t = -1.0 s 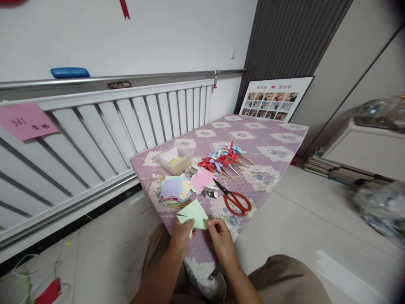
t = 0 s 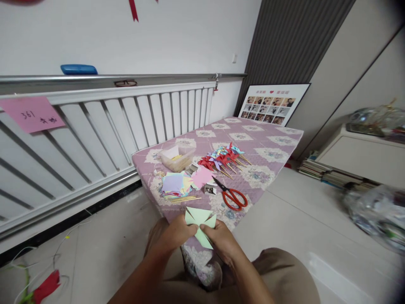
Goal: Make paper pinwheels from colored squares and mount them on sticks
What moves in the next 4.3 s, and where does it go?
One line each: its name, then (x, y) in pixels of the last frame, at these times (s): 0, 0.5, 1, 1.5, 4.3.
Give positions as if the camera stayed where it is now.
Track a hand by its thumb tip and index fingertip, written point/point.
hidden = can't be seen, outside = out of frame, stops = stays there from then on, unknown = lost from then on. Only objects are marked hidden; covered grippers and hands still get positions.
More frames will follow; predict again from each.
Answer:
light green paper pinwheel: (201, 225) (202, 218) (199, 219) (190, 212) (196, 219)
left hand: (195, 227)/(197, 221) (193, 221)/(196, 222) (199, 220)/(200, 221) (192, 212)/(193, 214) (196, 223)/(198, 231)
right hand: (199, 225)/(196, 221) (203, 218)/(201, 217) (199, 217)/(197, 216) (208, 219)/(209, 215) (216, 223)/(216, 217)

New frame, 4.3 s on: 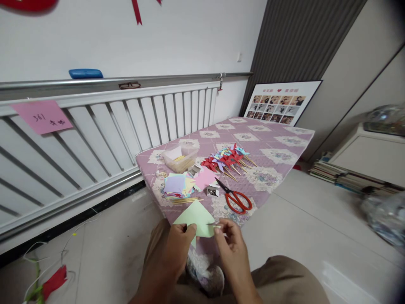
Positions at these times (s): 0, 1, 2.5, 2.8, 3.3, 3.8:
light green paper pinwheel: (196, 221) (205, 232) (198, 215) (199, 215) (205, 219) (205, 220)
left hand: (196, 225)/(198, 234) (198, 235)/(200, 240) (198, 213)/(198, 213) (199, 214)/(199, 209) (205, 218)/(205, 212) (204, 221)/(206, 223)
right hand: (216, 226)/(217, 220) (203, 234)/(200, 230) (217, 226)/(219, 220) (209, 239)/(204, 227) (211, 233)/(207, 228) (210, 228)/(211, 237)

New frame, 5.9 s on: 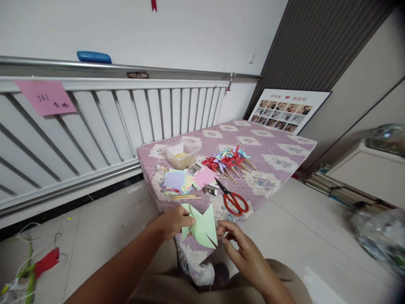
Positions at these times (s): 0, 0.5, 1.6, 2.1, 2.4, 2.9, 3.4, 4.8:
light green paper pinwheel: (200, 225) (202, 233) (205, 233) (205, 230) (204, 229) (202, 227) (192, 205) (193, 202)
left hand: (195, 224)/(198, 227) (197, 231)/(203, 231) (202, 234)/(201, 238) unknown
right hand: (223, 236)/(216, 225) (217, 240)/(214, 244) (211, 231)/(215, 239) (209, 228)/(217, 206) (208, 228)/(214, 204) (205, 225)/(209, 203) (216, 200)/(215, 201) (207, 186)/(208, 183)

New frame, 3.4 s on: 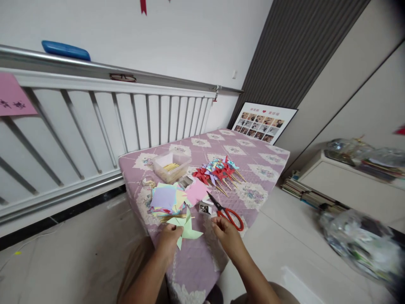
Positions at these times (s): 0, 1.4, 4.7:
right hand: (212, 223)/(211, 223) (199, 202)/(200, 198) (216, 230)/(217, 238)

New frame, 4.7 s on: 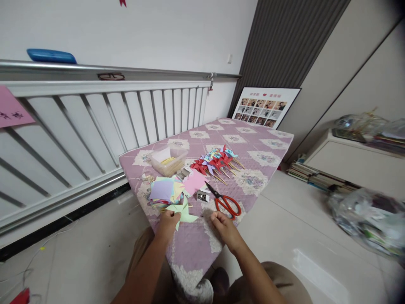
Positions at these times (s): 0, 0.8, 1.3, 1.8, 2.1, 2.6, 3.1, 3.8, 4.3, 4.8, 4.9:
light green paper pinwheel: hidden (189, 215) (180, 215) (180, 214) (187, 214) (183, 213) stops
right hand: (210, 215)/(212, 223) (165, 164)/(167, 167) (147, 163)/(149, 160) (146, 162)/(148, 160) (165, 162)/(166, 160) (207, 210)/(207, 214) (205, 216)/(202, 217) (204, 215)/(202, 217) (206, 214)/(202, 216) (204, 215)/(201, 219) (206, 214)/(206, 218)

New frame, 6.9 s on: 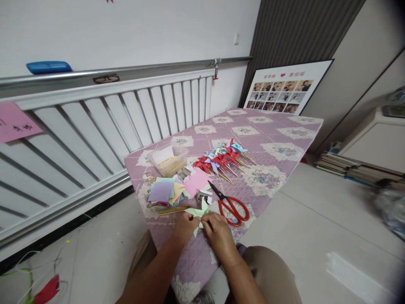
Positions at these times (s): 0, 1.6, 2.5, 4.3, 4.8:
right hand: (204, 220)/(202, 224) (203, 219)/(207, 220) (201, 220)/(202, 224) (192, 211)/(192, 213) (190, 211)/(187, 213)

